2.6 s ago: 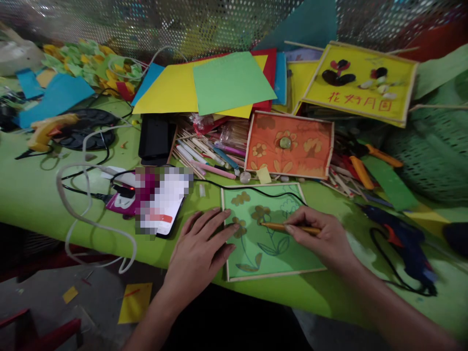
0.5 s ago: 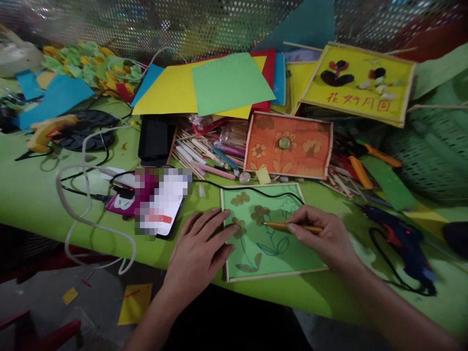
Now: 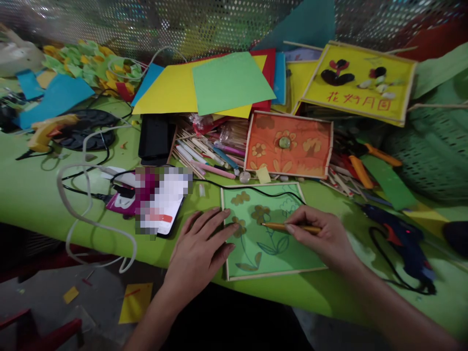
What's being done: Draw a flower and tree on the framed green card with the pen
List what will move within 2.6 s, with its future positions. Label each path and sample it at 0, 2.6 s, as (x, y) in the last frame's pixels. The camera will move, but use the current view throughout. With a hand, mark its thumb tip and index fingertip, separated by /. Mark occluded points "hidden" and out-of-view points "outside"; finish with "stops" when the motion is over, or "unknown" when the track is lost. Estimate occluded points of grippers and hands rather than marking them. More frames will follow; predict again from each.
left hand: (229, 241)/(239, 227) (350, 192)/(335, 191)
right hand: (287, 225)/(289, 230) (316, 205)/(314, 192)

